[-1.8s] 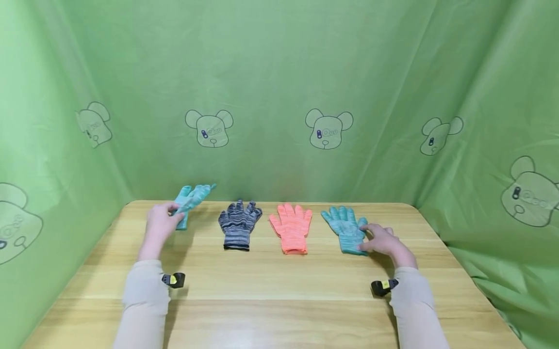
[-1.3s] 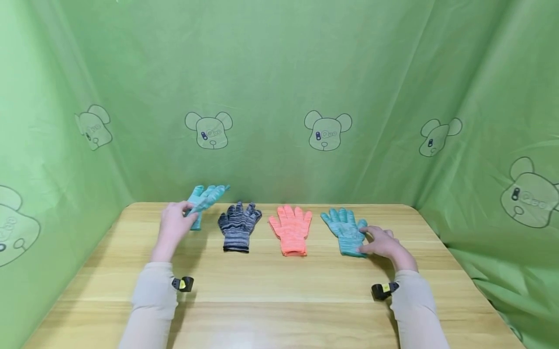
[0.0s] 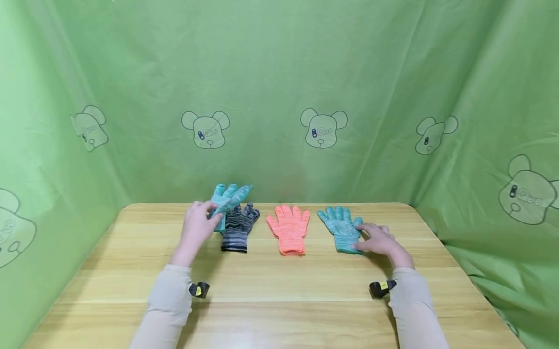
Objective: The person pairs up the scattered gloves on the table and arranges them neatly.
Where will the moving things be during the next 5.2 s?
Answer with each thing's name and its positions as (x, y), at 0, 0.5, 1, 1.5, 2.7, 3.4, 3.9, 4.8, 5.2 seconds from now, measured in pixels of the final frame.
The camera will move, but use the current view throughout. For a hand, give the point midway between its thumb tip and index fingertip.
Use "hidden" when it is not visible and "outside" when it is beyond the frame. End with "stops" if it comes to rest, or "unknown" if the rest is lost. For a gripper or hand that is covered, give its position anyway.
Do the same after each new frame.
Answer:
teal knit glove: (225, 203) (234, 198) (243, 195) (253, 194) (267, 195) (275, 196) (284, 199) (297, 201) (303, 203)
left hand: (235, 211) (243, 206) (252, 204) (262, 203) (276, 203) (284, 205) (292, 207) (306, 210) (313, 212)

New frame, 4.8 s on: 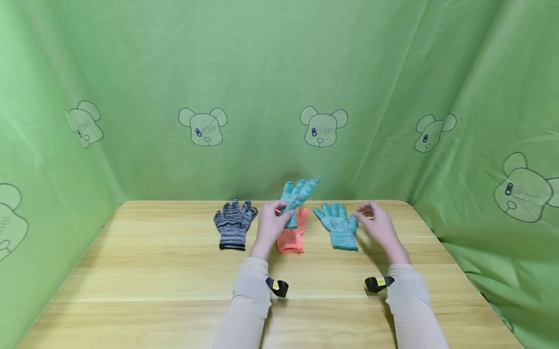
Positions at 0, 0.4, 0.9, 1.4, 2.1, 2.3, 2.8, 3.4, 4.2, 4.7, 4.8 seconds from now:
teal knit glove: (295, 199) (302, 201) (309, 204) (317, 207) (325, 211) (328, 212) (329, 212) (331, 214) (337, 216) stops
left hand: (304, 208) (311, 210) (320, 213) (328, 217) (335, 220) (337, 221) (338, 221) (342, 222) (347, 223) stops
right hand: (370, 209) (368, 209) (366, 208) (365, 208) (362, 208) (360, 209) (359, 210) (357, 210) (360, 208) stops

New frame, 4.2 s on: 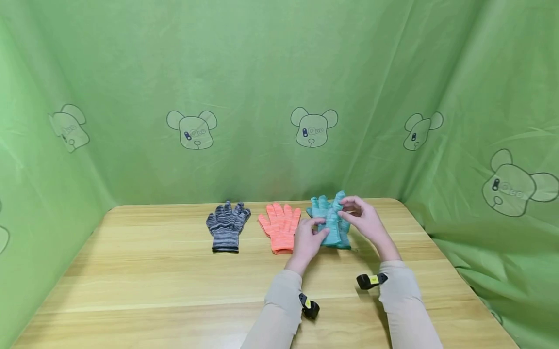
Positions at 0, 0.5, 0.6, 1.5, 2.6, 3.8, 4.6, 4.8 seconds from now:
right hand: (352, 207) (356, 206) (356, 206) (360, 207) (361, 211) (361, 216) stops

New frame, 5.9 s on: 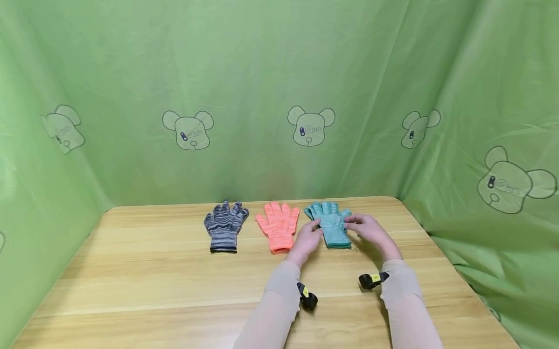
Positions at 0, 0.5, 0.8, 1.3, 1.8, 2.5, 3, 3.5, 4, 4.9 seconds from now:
left hand: (334, 222) (333, 225) (333, 226) (337, 229) (345, 236) (343, 236) (345, 239) (343, 240) (343, 241) (341, 237)
right hand: (357, 221) (357, 224) (357, 225) (357, 221) (356, 224) (355, 223) (349, 207) (344, 208) stops

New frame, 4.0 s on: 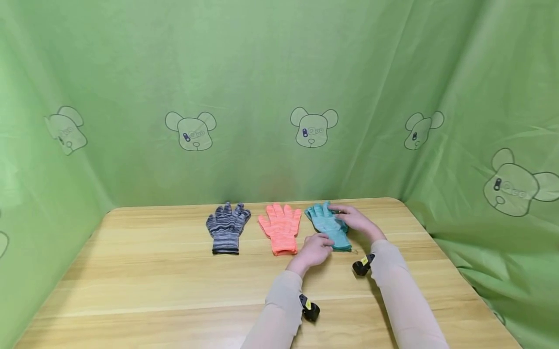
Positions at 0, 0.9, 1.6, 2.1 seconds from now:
left hand: (345, 243) (344, 239) (331, 223) (313, 219)

